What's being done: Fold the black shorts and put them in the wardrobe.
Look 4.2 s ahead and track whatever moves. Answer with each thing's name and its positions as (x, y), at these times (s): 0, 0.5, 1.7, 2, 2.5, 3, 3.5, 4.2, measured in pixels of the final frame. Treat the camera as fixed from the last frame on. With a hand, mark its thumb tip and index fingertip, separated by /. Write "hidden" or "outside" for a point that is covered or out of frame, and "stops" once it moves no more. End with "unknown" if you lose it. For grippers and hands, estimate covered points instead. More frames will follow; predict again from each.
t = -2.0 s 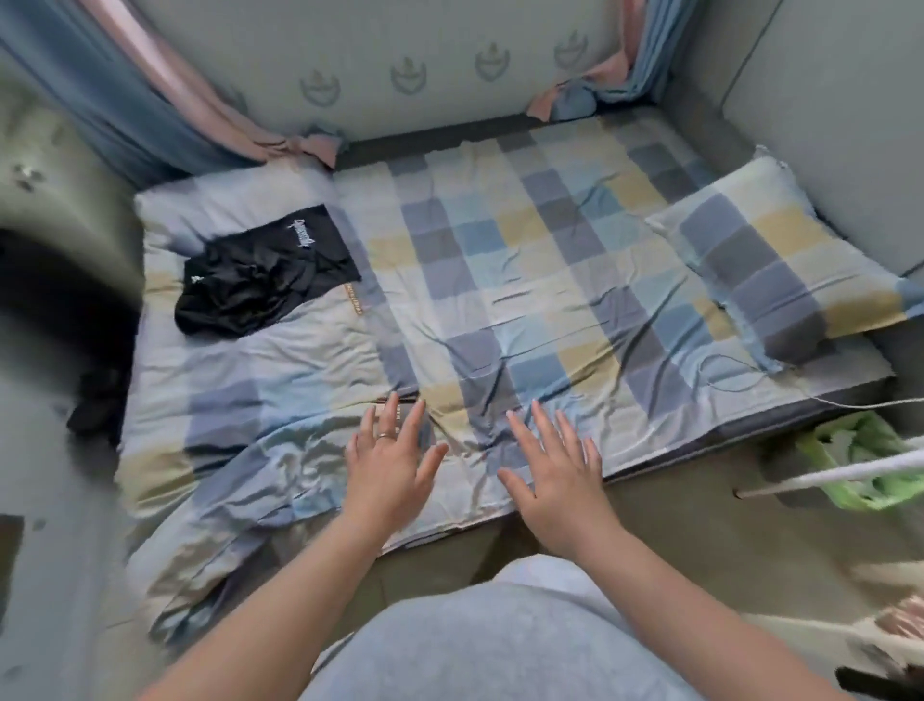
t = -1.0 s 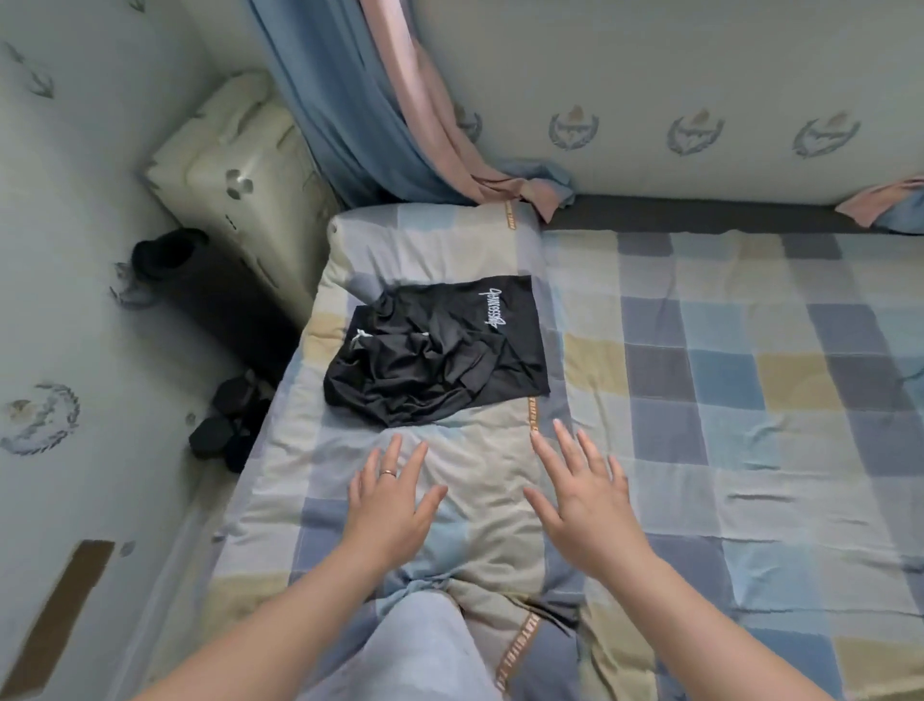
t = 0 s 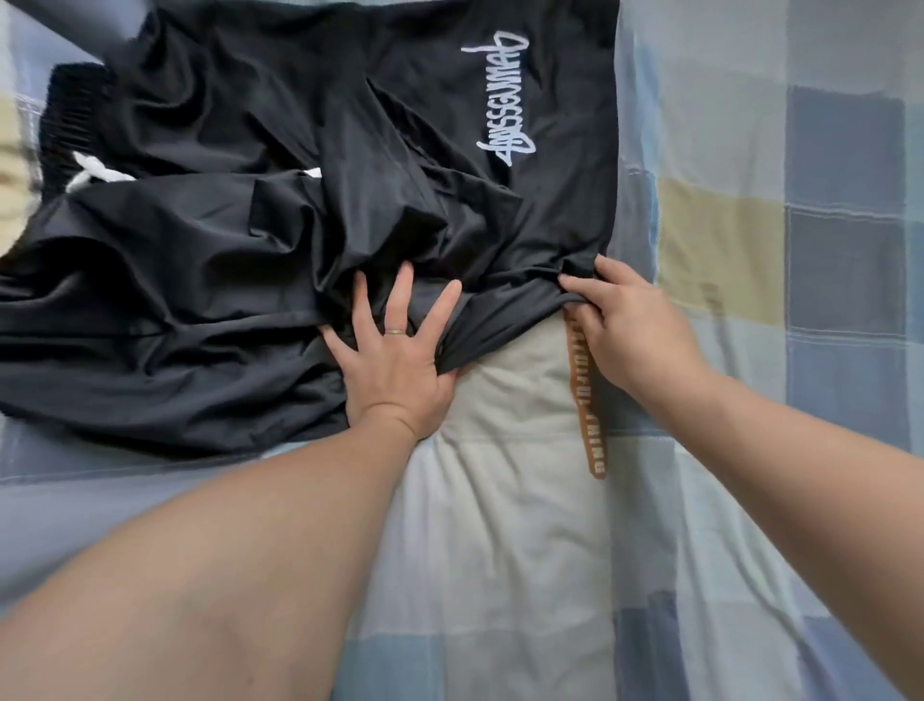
black shorts: (325, 217) (373, 289) hidden hidden hidden hidden hidden hidden
left hand: (453, 365)/(449, 283) (409, 460)/(472, 395) unknown
right hand: (578, 297)/(561, 271) (589, 536)/(570, 498) unknown

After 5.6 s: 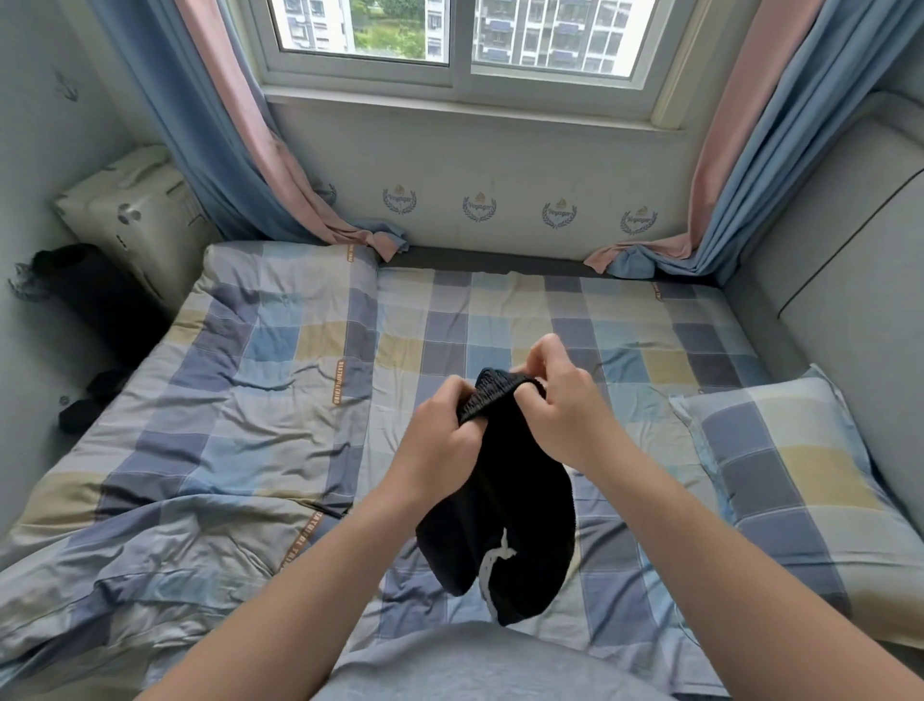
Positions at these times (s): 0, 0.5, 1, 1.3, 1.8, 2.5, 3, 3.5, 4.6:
black shorts: (505, 499) (469, 489) (468, 481) (467, 507) (467, 507) (470, 488) (488, 506) (485, 475) (478, 463)
left hand: (480, 413)/(483, 416) (387, 416)/(392, 421) (347, 472)/(368, 468) (353, 463)/(378, 456) (378, 456)/(384, 436) (373, 401)/(378, 432) (477, 439)/(480, 426) (465, 455)/(475, 426) (432, 512)/(442, 494)
right hand: (525, 385)/(528, 377) (579, 459)/(559, 449) (566, 449)/(554, 441) (597, 461)/(567, 451) (578, 469)/(566, 434) (579, 415)/(583, 440) (502, 432)/(496, 426) (529, 440)/(531, 391) (490, 520)/(506, 499)

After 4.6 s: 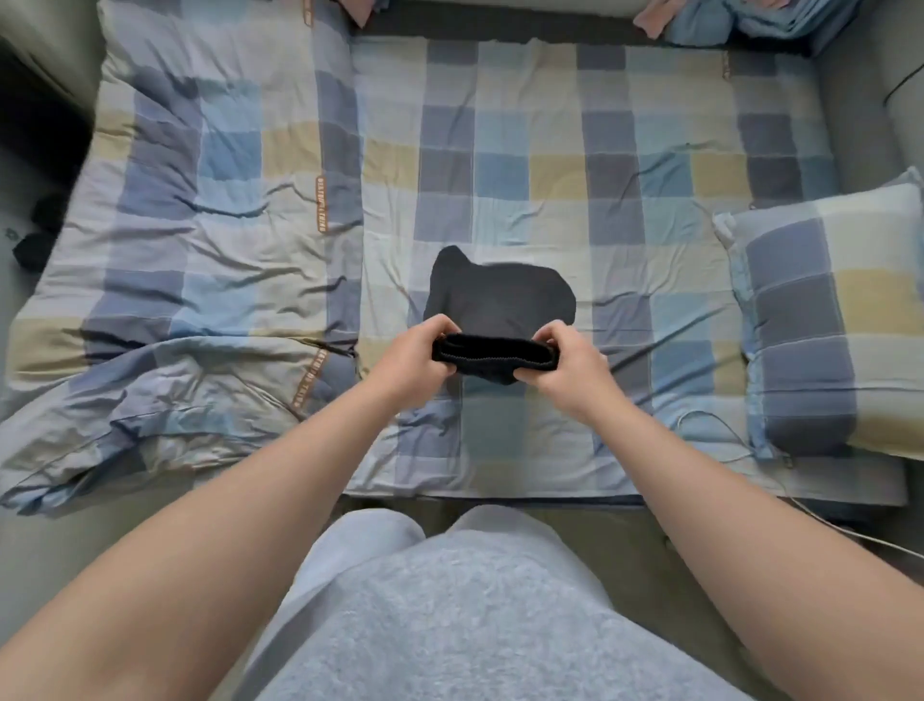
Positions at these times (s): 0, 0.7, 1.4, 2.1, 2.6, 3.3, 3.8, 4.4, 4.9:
black shorts: (500, 311) (456, 473) (462, 448) (451, 475) (441, 564) outside outside outside outside
left hand: (446, 367)/(457, 347) (408, 577)/(413, 565) (426, 420)/(407, 408) (426, 456)/(412, 451) (426, 508)/(422, 495) outside outside outside outside
right hand: (513, 373)/(533, 351) (461, 579)/(470, 567) (496, 425)/(512, 414) (476, 469)/(488, 465) (485, 570)/(501, 574) outside outside unknown

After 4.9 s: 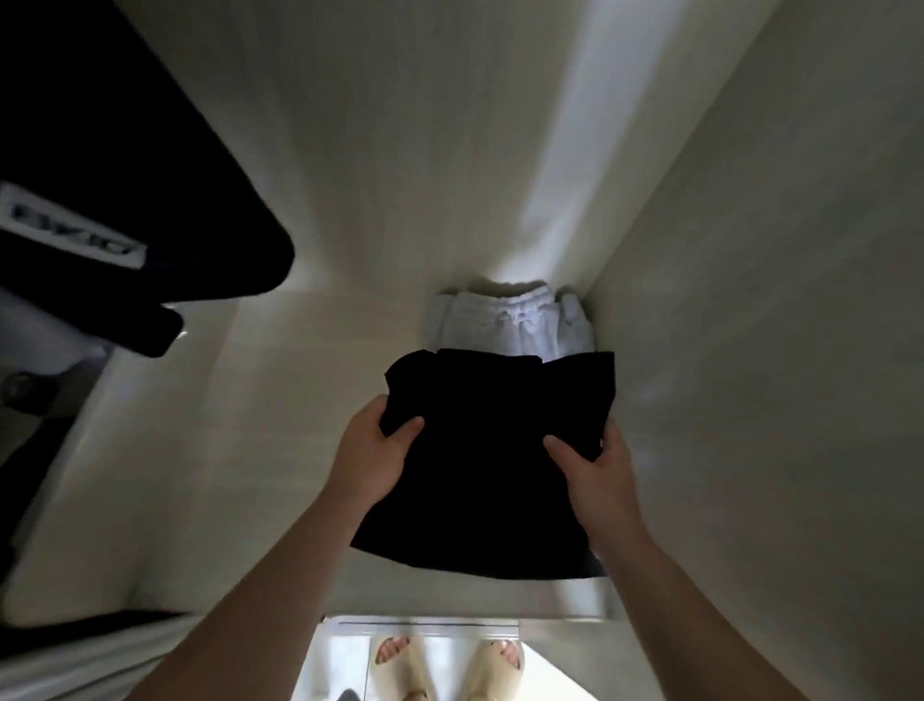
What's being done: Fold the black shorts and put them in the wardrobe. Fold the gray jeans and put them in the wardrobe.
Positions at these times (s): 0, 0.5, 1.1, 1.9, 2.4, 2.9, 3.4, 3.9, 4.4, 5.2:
black shorts: (488, 463) (511, 365) (503, 364) (485, 391) (485, 391) (485, 391) (485, 391) (485, 391) (485, 391) hidden
gray jeans: (349, 695) (349, 695) (349, 695) (349, 695) (349, 695) (349, 695) (349, 695) outside outside hidden
left hand: (418, 415)/(416, 409) (461, 362)/(438, 325) (481, 386)/(472, 352) (422, 630)/(398, 566) outside outside unknown
right hand: (546, 441)/(568, 410) (552, 367)/(586, 327) (514, 395)/(529, 359) (489, 663)/(490, 592) outside outside unknown

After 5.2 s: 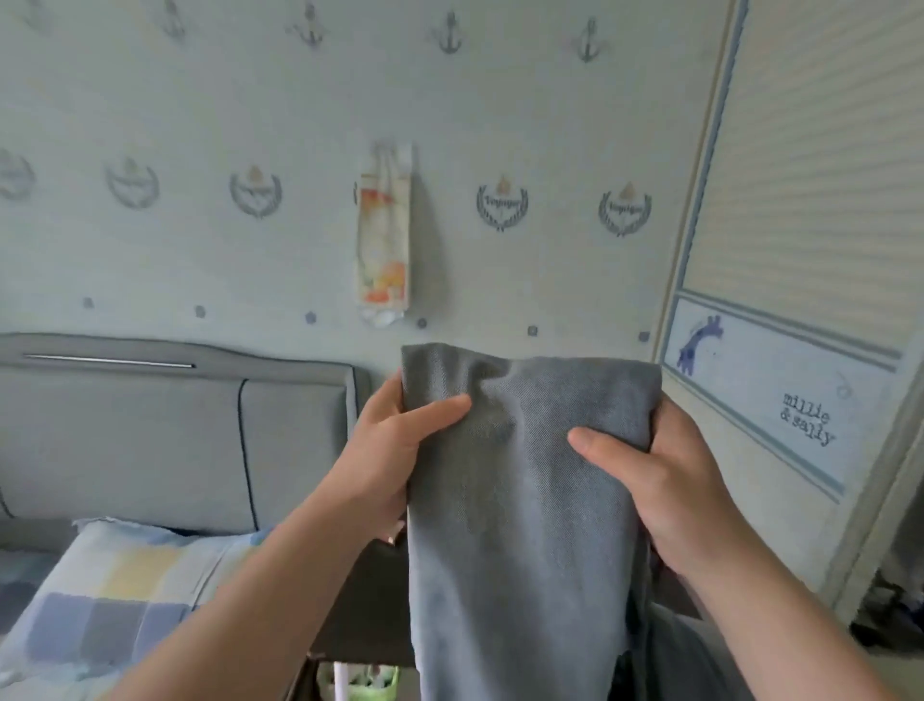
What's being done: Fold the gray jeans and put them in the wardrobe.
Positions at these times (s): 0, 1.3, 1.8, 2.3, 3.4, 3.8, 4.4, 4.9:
gray jeans: (523, 520) outside outside outside outside outside outside outside
right hand: (572, 428)/(566, 385) outside outside outside outside outside outside outside

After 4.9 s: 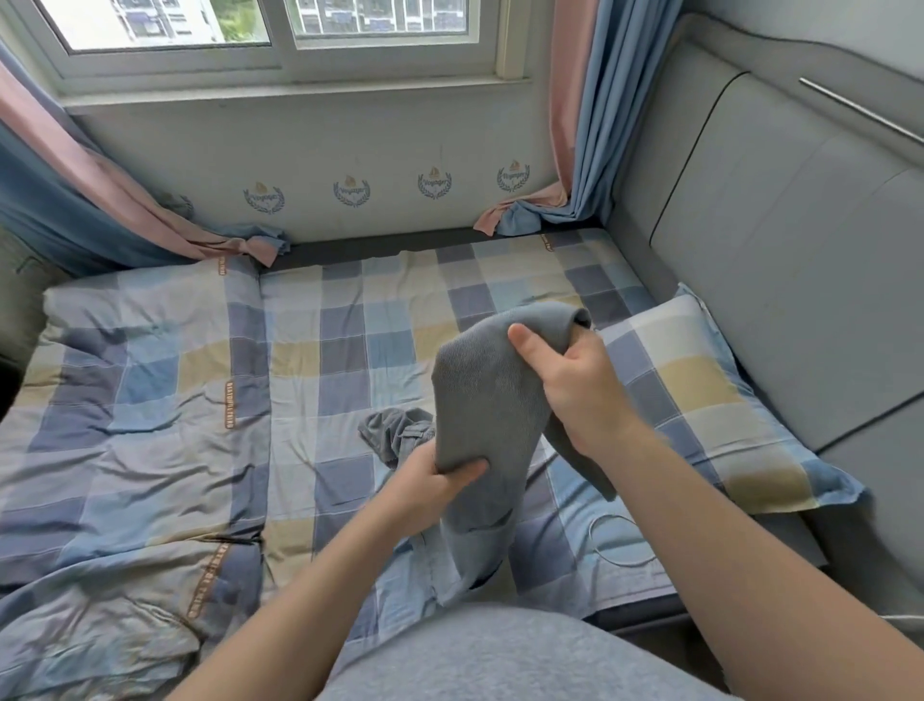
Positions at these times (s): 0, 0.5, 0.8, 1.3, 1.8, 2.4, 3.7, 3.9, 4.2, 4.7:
gray jeans: (484, 441) (468, 488) (457, 472) (483, 503) (510, 485) (434, 525) (432, 524) (418, 527) (428, 528) (470, 524)
left hand: (484, 461)/(483, 452) (448, 385)/(462, 390) (426, 337)/(441, 343) (450, 432)/(449, 416) (472, 499)/(452, 503) (461, 427)/(453, 444) (411, 449)/(411, 473) (413, 451)/(423, 472) (434, 450)/(443, 469) (309, 476)/(337, 454)
right hand: (513, 324)/(505, 333) (498, 412)/(490, 396) (456, 510)/(464, 501) (517, 403)/(515, 428) (554, 337)/(538, 367) (444, 534)/(454, 418) (525, 407)/(531, 399) (441, 501)/(447, 445) (485, 487)/(470, 471) (541, 416)/(545, 414)

